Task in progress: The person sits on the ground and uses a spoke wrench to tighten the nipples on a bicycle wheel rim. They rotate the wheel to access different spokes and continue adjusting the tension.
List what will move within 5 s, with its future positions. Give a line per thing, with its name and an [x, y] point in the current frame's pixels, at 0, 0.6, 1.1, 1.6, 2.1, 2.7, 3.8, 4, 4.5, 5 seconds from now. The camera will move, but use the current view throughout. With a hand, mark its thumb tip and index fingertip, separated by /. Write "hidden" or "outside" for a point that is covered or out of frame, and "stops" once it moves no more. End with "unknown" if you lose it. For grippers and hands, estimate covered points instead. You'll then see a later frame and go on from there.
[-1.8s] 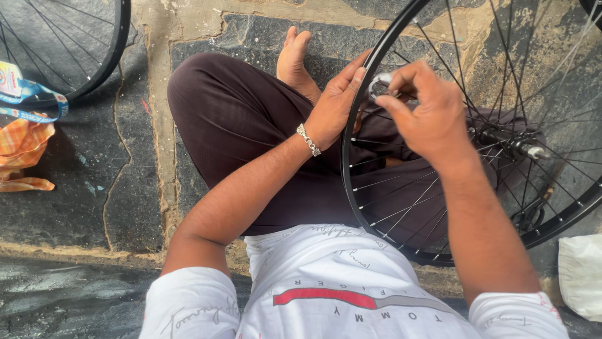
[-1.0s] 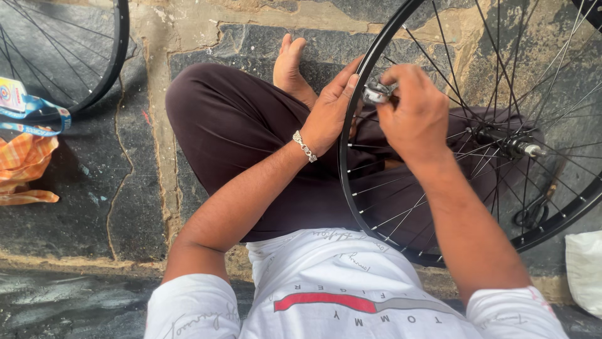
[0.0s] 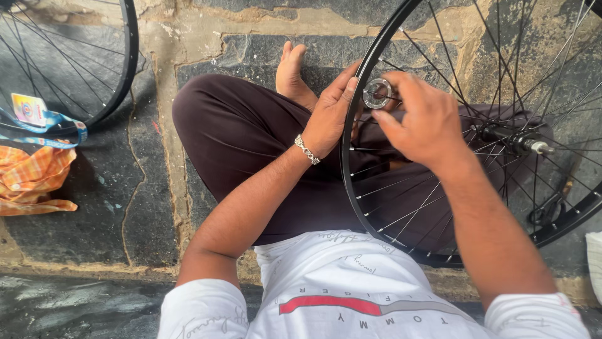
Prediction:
round silver spoke wrench: [377, 93] [377, 96] [375, 96] [373, 94] [379, 94] [377, 92] [384, 92] [385, 95] [401, 67] [395, 64]
left hand: [356, 82]/[365, 60] [357, 82]/[365, 58] [355, 81]/[365, 60] [353, 80]/[364, 59] [354, 81]/[365, 61] [352, 81]/[363, 63] [362, 83]/[372, 59] [362, 85]/[370, 62] [380, 50]/[398, 34] [358, 89]/[376, 85]
right hand: [376, 112]/[386, 82] [382, 92]/[387, 86] [376, 115]/[384, 98] [380, 91]/[391, 89] [371, 112]/[387, 89] [379, 81]/[388, 87] [376, 100]/[383, 98] [381, 101]/[390, 86] [389, 83]/[408, 72] [388, 74]/[405, 65]

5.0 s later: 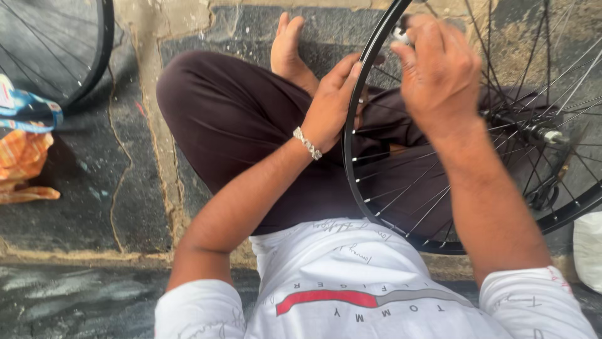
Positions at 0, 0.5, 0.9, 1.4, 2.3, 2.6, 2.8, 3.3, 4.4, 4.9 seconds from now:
round silver spoke wrench: [404, 35] [397, 32] [458, 7] [373, 77] [372, 74] [374, 76] [373, 74] [374, 81] [373, 76] [375, 81]
left hand: [361, 65]/[380, 61] [359, 59]/[374, 73] [359, 60]/[375, 71] [357, 63]/[367, 40] [353, 56]/[372, 43] [353, 57]/[370, 43] [353, 57]/[371, 44] [353, 60]/[374, 47] [352, 61]/[368, 43] [353, 62]/[371, 48]
right hand: [395, 47]/[415, 36] [398, 46]/[409, 34] [409, 39]/[431, 29] [378, 64]/[379, 64] [370, 77]/[384, 62] [365, 85]/[363, 68] [367, 95]/[364, 67] [372, 79]/[390, 73] [369, 86]/[379, 77] [374, 82]/[388, 72]

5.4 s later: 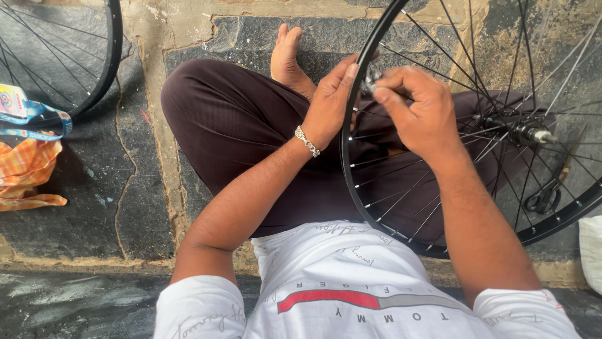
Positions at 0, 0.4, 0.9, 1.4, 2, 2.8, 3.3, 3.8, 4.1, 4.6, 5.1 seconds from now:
black spoked bicycle wheel: [503, 124] [505, 122] [505, 122] [506, 124] [508, 122] [510, 124] [508, 123] [510, 122] [514, 122] [508, 123] [517, 125]
round silver spoke wrench: [373, 80] [371, 81] [374, 83] [375, 78] [376, 79] [376, 84] [375, 81] [376, 83] [376, 83] [377, 79] [405, 41]
left hand: [355, 65]/[372, 51] [352, 66]/[370, 48] [353, 67]/[372, 53] [355, 67]/[371, 51] [355, 66]/[373, 52] [358, 69]/[374, 54] [356, 69]/[372, 53] [354, 71]/[366, 54] [357, 72]/[367, 52] [354, 70]/[366, 54] [373, 37]/[387, 19]
right hand: [377, 92]/[386, 88] [370, 90]/[379, 78] [372, 84]/[387, 74] [381, 94]/[389, 85] [379, 101]/[386, 81] [376, 87]/[381, 78] [385, 93]/[387, 90] [375, 88]/[389, 71] [371, 95]/[381, 89] [372, 96]/[385, 80] [398, 56]/[411, 57]

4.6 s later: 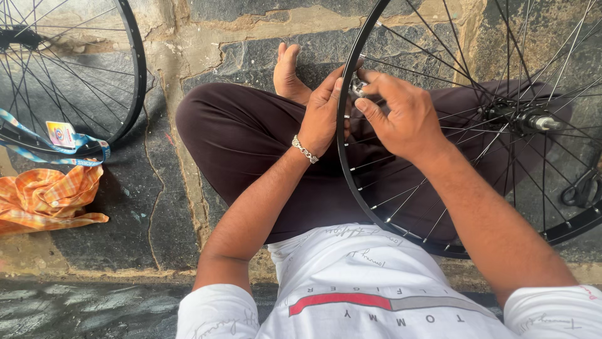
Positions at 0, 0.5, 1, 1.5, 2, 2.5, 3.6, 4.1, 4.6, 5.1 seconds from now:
black spoked bicycle wheel: [503, 115] [510, 117] [500, 117] [494, 116] [493, 117] [492, 118] [494, 119] [489, 122] [486, 124] [481, 127]
round silver spoke wrench: [360, 87] [378, 49] [359, 92] [355, 91] [354, 98] [352, 98] [359, 95] [357, 98] [366, 84] [370, 88]
left hand: [341, 79]/[354, 63] [354, 48]/[368, 29] [338, 85]/[349, 61] [336, 80]/[348, 57] [338, 80]/[350, 58] [339, 82]/[351, 59] [342, 80]/[355, 57] [346, 79]/[356, 53] [342, 91]/[334, 49] [353, 111]/[348, 75]
right hand: [357, 103]/[368, 86] [374, 64]/[387, 62] [359, 94]/[367, 86] [353, 91]/[361, 85] [352, 102]/[368, 85] [354, 116]/[361, 92] [354, 111]/[365, 87] [360, 107]/[372, 103] [364, 92]/[380, 74] [362, 101]/[364, 83]

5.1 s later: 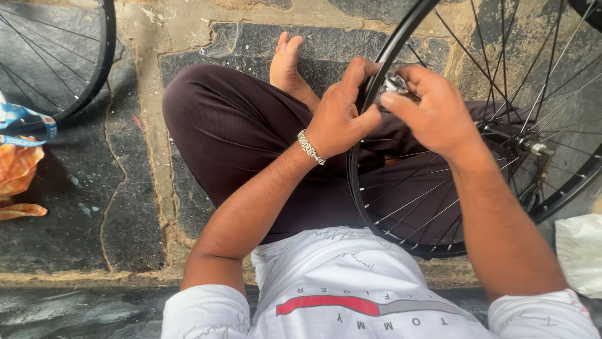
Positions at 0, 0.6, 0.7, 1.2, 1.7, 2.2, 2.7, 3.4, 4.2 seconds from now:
black spoked bicycle wheel: [503, 135] [500, 135] [499, 135] [498, 134] [504, 132] [504, 138] [493, 132] [490, 137] [489, 135]
round silver spoke wrench: [394, 86] [396, 83] [389, 80] [392, 81] [388, 81] [396, 80] [399, 50] [407, 69] [373, 88]
left hand: [375, 107]/[377, 69] [370, 104]/[371, 70] [370, 103]/[370, 71] [374, 100]/[371, 70] [370, 103]/[369, 71] [370, 106]/[374, 67] [368, 74]/[376, 37] [358, 72]/[364, 43] [356, 68]/[366, 53]
right hand: [387, 97]/[387, 80] [385, 84]/[402, 83] [387, 89]/[400, 88] [377, 91]/[398, 71] [384, 84]/[392, 75] [384, 94]/[401, 76] [392, 68]/[409, 50] [415, 70]/[420, 59] [374, 91]/[386, 82]

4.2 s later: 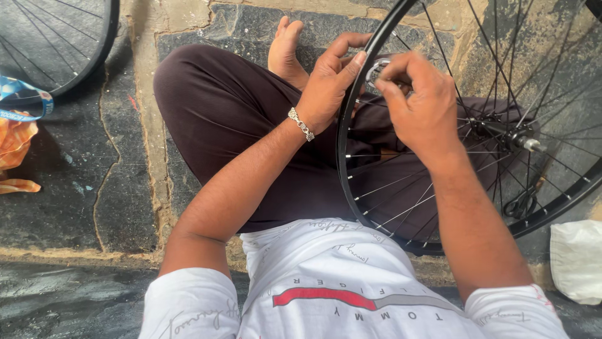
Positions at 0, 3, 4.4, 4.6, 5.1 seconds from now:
black spoked bicycle wheel: [497, 129] [489, 146] [495, 128] [497, 131] [499, 131]
round silver spoke wrench: [380, 75] [399, 83] [403, 80] [378, 83] [411, 85]
left hand: [364, 55]/[374, 39] [371, 67]/[378, 63] [369, 73]/[373, 52] [371, 72]/[371, 54] [368, 69]/[371, 48]
right hand: [381, 79]/[394, 70] [397, 95]/[406, 86] [399, 86]/[417, 81] [381, 84]/[403, 64] [404, 93]/[418, 90]

